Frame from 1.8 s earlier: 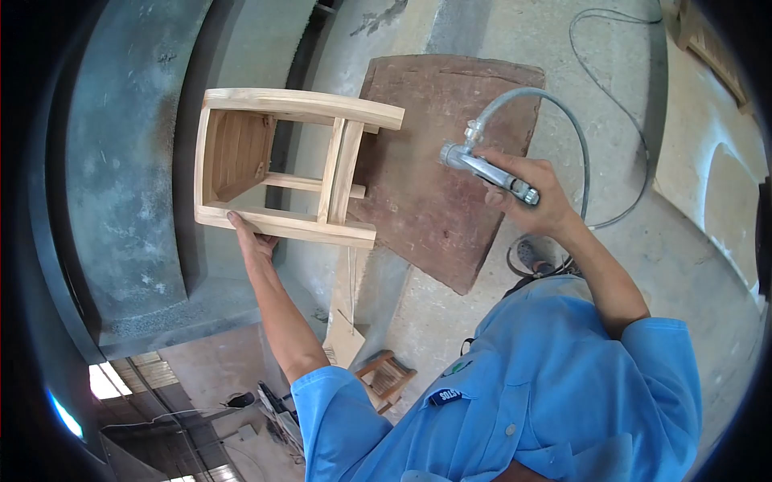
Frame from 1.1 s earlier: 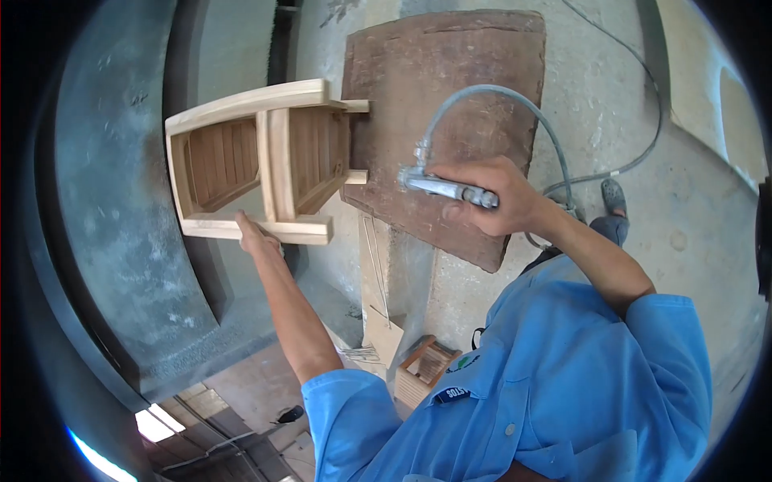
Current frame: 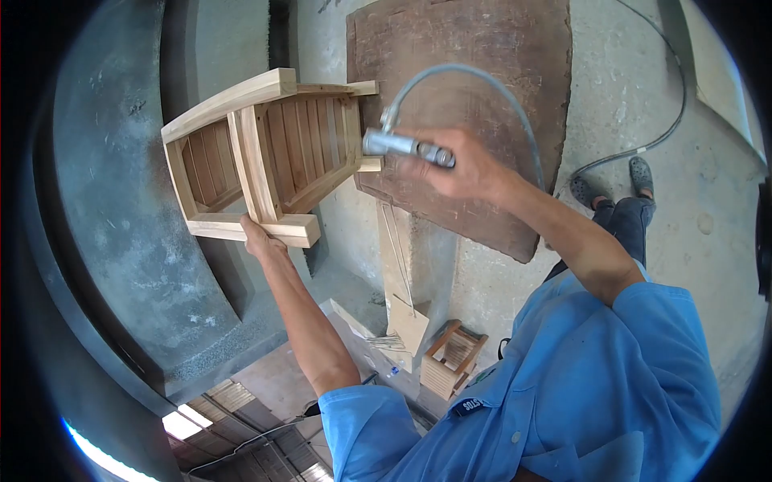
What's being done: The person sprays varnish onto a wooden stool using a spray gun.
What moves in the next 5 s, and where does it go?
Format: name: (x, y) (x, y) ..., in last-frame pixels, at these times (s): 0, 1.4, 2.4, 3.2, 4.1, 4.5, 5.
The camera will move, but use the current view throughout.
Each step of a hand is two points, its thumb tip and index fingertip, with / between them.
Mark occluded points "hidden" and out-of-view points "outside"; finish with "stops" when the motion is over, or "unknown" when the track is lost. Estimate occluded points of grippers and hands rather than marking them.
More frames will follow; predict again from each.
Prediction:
metal spray gun with hose: (404, 146) (377, 159) (368, 143) (400, 88) (320, 152) (371, 112) (394, 152)
right hand: (403, 172)/(395, 140) (369, 174)/(371, 153) (360, 153)/(367, 141) (386, 99)/(398, 90) (318, 158)/(322, 154) (362, 120)/(378, 124) (394, 165)/(394, 153)

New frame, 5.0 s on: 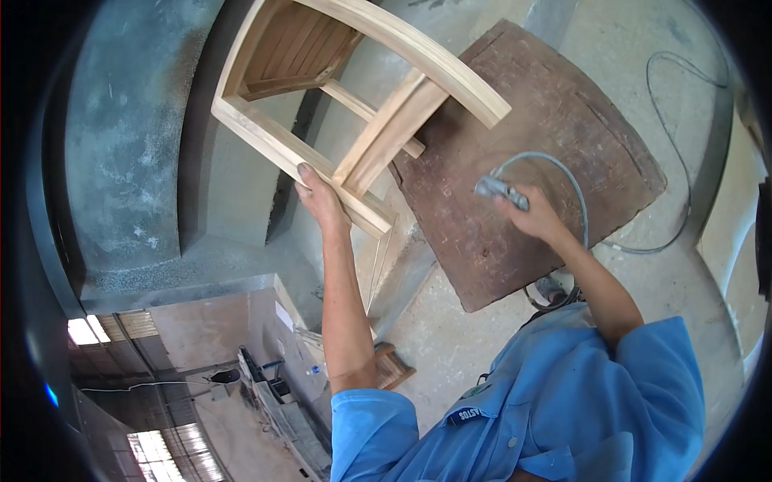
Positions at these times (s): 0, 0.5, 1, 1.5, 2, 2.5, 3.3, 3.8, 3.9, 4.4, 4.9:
slatted wooden stool: (344, 106) (348, 98) (354, 91) (353, 118) (335, 130) (348, 131) (389, 121) (389, 149) (395, 162) (402, 139) (402, 139)
metal spray gun with hose: (501, 190) (563, 243) (567, 246) (562, 221) (421, 66) (378, 197) (618, 267) (657, 245) (661, 233) (630, 199) (560, 196)
left hand: (300, 165)/(310, 164) (298, 167)/(273, 160) (242, 34)/(237, 47) (236, 53)/(230, 59) (253, 72)/(234, 75) (257, 71)/(239, 75) (272, 81)/(240, 72) (344, 224)/(313, 197) (359, 253)/(336, 228) (481, 300)/(473, 298) (488, 296)/(486, 295)
right hand: (498, 202)/(496, 190) (569, 271)/(554, 228) (569, 281)/(553, 240) (575, 279)/(545, 204) (458, 151)/(384, 61) (445, 300)/(323, 151) (612, 291)/(614, 253) (657, 267)/(648, 224) (664, 252)/(651, 220) (671, 184)/(608, 183) (566, 183)/(552, 201)

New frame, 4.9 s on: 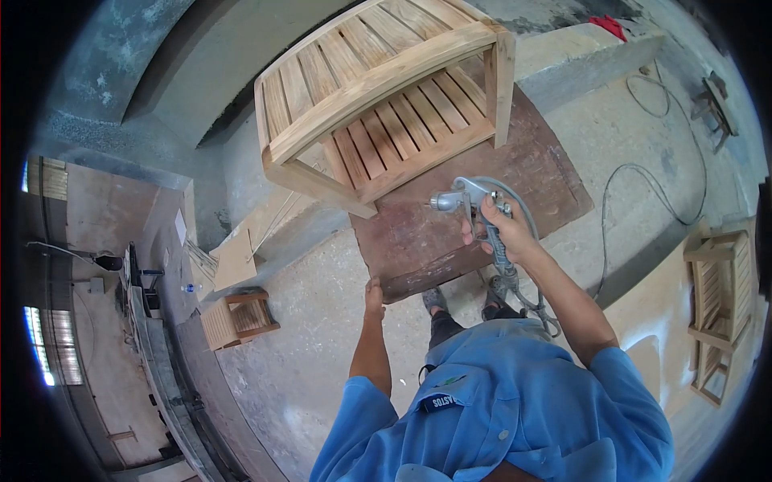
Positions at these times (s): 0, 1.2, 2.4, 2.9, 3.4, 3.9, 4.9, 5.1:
slatted wooden stool: (386, 106) (386, 106) (368, 60) (366, 65) (375, 69) (373, 72) (385, 75) (381, 75)
metal spray gun with hose: (476, 205) (520, 216) (497, 95) (528, 121) (518, 179) (484, 197) (425, 153) (435, 167)
left hand: (377, 275)/(374, 275) (332, 213)/(324, 204) (292, 109)/(289, 116) (290, 97)/(287, 109) (286, 93)/(284, 106) (285, 93)/(286, 106) (292, 94)/(291, 102) (289, 96)/(286, 109)
right hand: (486, 197)/(468, 208) (506, 250)/(527, 209) (485, 114)/(494, 79) (514, 127)/(532, 102) (516, 187)/(528, 167) (478, 205)/(488, 185) (422, 152)/(415, 160) (430, 164)/(424, 169)

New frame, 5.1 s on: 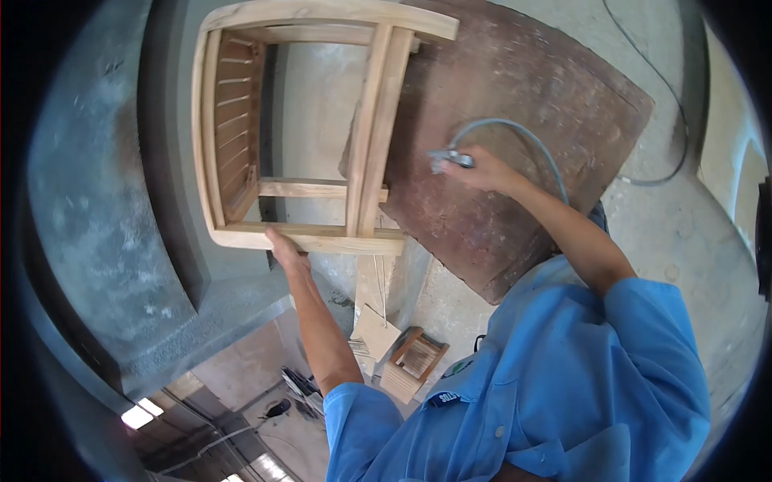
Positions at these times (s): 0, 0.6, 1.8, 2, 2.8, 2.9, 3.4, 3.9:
slatted wooden stool: (308, 130) (315, 166) (296, 140) (294, 134) (287, 138) (285, 139) (295, 141) (324, 137)
metal spray gun with hose: (450, 159) (303, 169) (468, 104) (495, 96) (391, 62) (352, 77) (309, 237) (387, 217)
left hand: (267, 224)/(280, 226) (305, 248)/(312, 247) (270, 228)/(281, 228) (266, 224)/(276, 226) (276, 232)/(280, 231) (278, 234)/(281, 233) (288, 246)/(288, 244) (325, 258)/(326, 250)
right hand: (440, 164)/(442, 169) (291, 175)/(312, 187) (454, 127)/(456, 89) (482, 109)/(483, 80) (383, 87)/(387, 47) (343, 104)/(349, 60) (313, 258)/(297, 222) (393, 234)/(385, 212)

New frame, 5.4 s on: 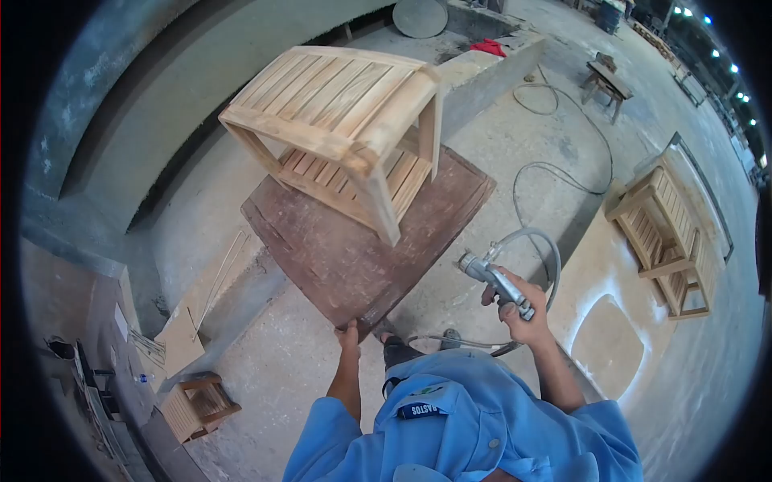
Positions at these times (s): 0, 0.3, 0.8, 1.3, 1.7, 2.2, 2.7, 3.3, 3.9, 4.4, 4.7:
metal spray gun with hose: (496, 283) (515, 296) (604, 266) (555, 260) (529, 269) (539, 288) (471, 281) (476, 222) (467, 217) (448, 221) (461, 239)
left hand: (356, 316)/(343, 322) (352, 325)/(334, 328) (373, 316)/(351, 305) (360, 312)/(341, 300) (357, 314)/(339, 300) (381, 356)/(369, 356) (395, 400)/(390, 401) (375, 416)/(368, 411) (376, 390)/(375, 384) (352, 359)/(351, 359) (349, 348)/(346, 348)
right hand: (501, 306)/(489, 269) (529, 327)/(511, 275) (617, 296)/(595, 252) (554, 274)/(555, 251) (528, 276)/(529, 261) (556, 319)/(542, 263) (470, 291)/(465, 270) (477, 235)/(466, 215) (458, 227)/(462, 209) (437, 233)/(444, 214) (450, 247)/(460, 228)

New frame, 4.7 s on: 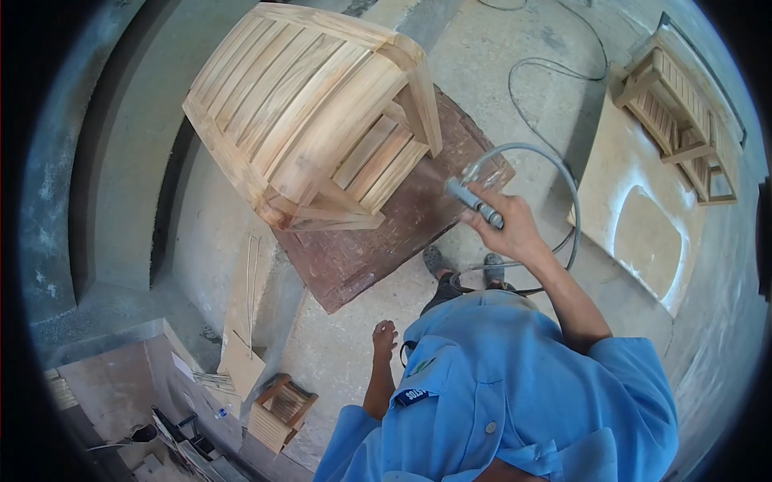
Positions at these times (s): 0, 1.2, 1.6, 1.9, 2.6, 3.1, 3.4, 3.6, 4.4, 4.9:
slatted wooden stool: (314, 120) (311, 109) (254, 78) (244, 75) (221, 73) (227, 66) (246, 62) (254, 58) (253, 84) (293, 100)
metal spray gun with hose: (474, 202) (521, 210) (522, 176) (450, 208) (431, 92) (393, 45) outside outside (302, 12) outside
left hand: (392, 322)/(389, 320) (285, 178)/(270, 177) (167, 103)/(182, 110) (159, 96)/(173, 107) (175, 95)/(166, 111) (178, 100)/(167, 112) (191, 115)/(181, 125) (204, 119)/(190, 133) (244, 148)/(237, 157) (312, 169)/(297, 177)
right hand: (463, 218)/(468, 188) (512, 229)/(519, 194) (514, 199)/(524, 158) (451, 232)/(444, 192) (423, 99)/(424, 83) (387, 43)/(386, 44) outside outside (289, 18)/(292, 25) outside/(396, 10)

